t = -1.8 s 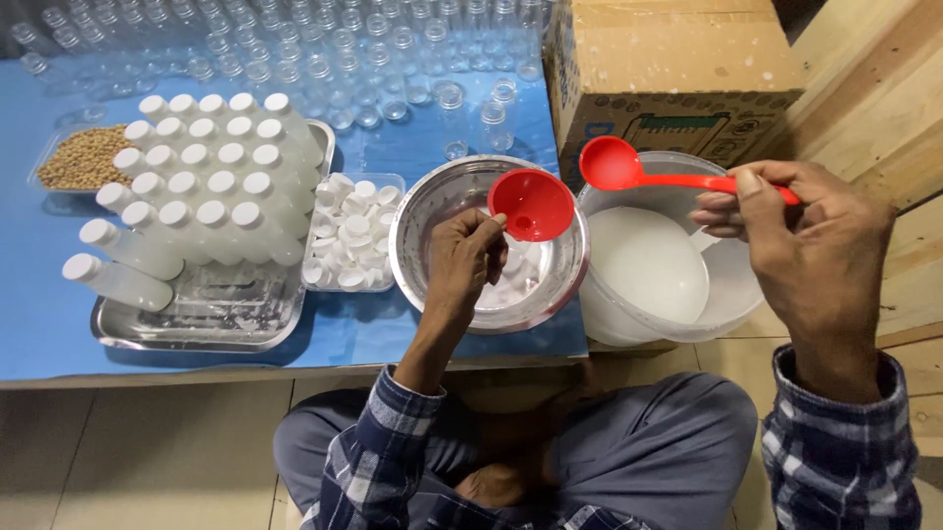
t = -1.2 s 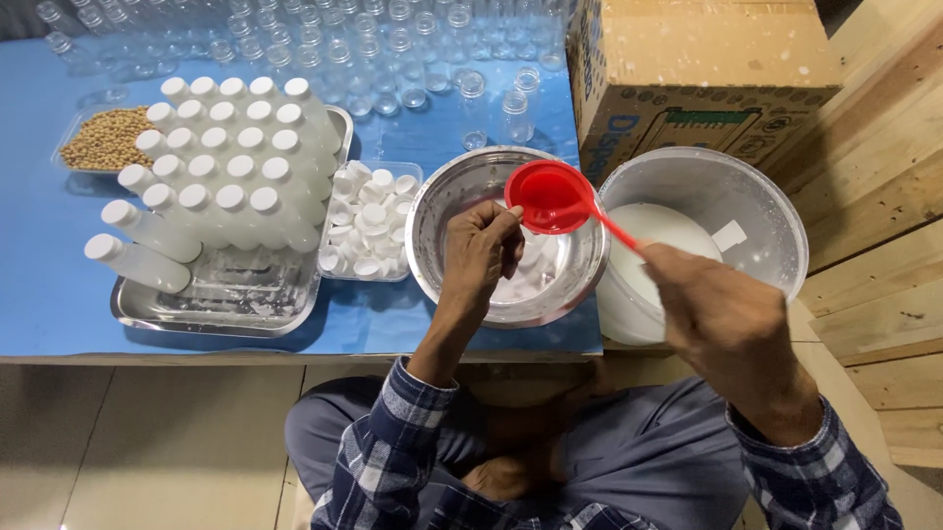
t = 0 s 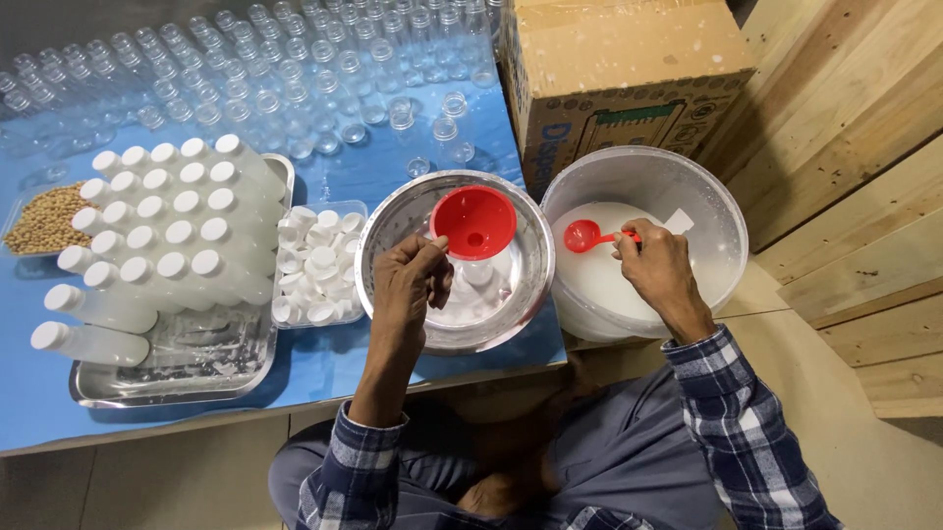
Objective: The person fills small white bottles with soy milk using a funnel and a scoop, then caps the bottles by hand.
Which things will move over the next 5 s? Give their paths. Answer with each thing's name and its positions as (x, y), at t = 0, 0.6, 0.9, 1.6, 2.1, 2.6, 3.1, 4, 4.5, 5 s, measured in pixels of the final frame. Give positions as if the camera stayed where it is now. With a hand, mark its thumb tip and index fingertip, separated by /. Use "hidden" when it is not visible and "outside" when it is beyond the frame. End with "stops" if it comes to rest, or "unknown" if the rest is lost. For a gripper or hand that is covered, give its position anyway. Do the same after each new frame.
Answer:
red plastic scoop: (601, 237) (607, 230) (615, 210) (502, 224) (600, 177) (595, 226) (593, 229) (606, 206) (532, 204) (511, 198)
right hand: (619, 237)/(617, 233) (633, 226)/(629, 225) (663, 211)/(656, 208) (553, 274)/(535, 248) (662, 213)/(656, 199) (611, 225)/(612, 223) (609, 228)/(609, 225) (647, 206)/(645, 203) (591, 216)/(586, 205) (585, 262)/(570, 241)

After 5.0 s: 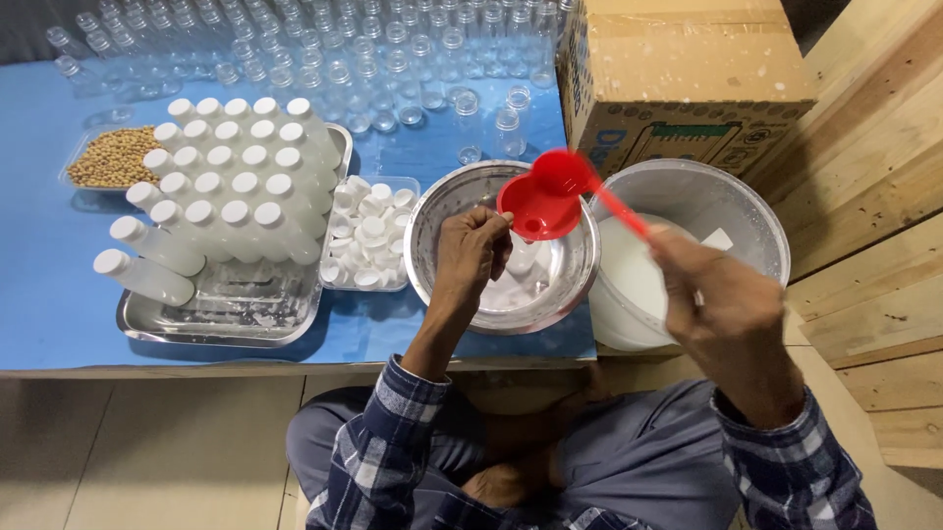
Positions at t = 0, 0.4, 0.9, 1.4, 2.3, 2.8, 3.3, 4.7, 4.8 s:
red plastic scoop: (591, 184) (655, 233) (640, 243) (640, 244) (682, 196) (593, 202) (633, 180) (642, 248) (641, 246)
right hand: (654, 254)/(643, 231) (677, 231)/(680, 228) (657, 239)/(658, 239) (656, 240)/(658, 240) (761, 193)/(750, 196) (634, 245)/(637, 226) (693, 246)/(697, 225) (663, 242)/(663, 241) (665, 242)/(665, 241)

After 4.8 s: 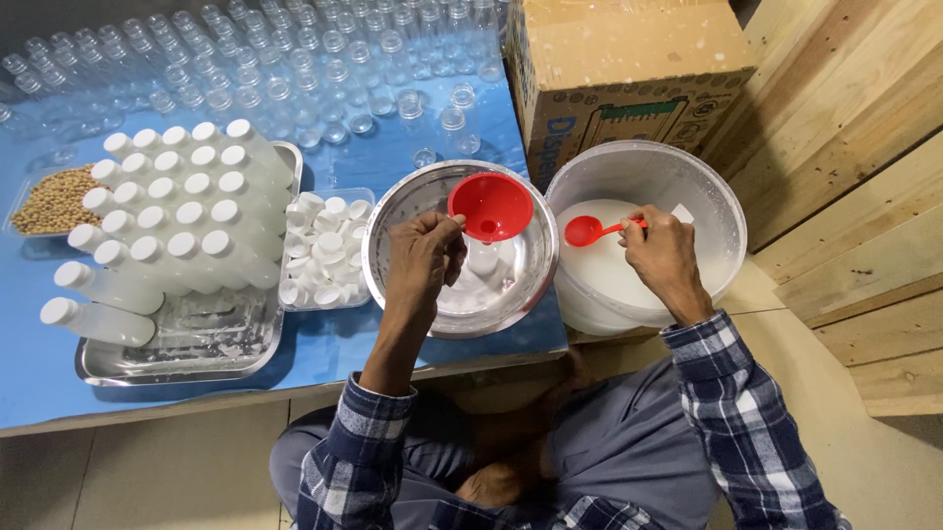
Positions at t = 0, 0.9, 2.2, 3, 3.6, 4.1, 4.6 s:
red plastic scoop: (601, 230) (533, 199) (600, 224) (614, 212) (545, 182) (521, 189) (605, 225)
right hand: (623, 222)/(625, 222) (581, 230)/(579, 206) (618, 219)/(618, 217) (645, 206)/(642, 204) (616, 198)/(614, 180) (594, 245)/(584, 223) (625, 223)/(629, 218)

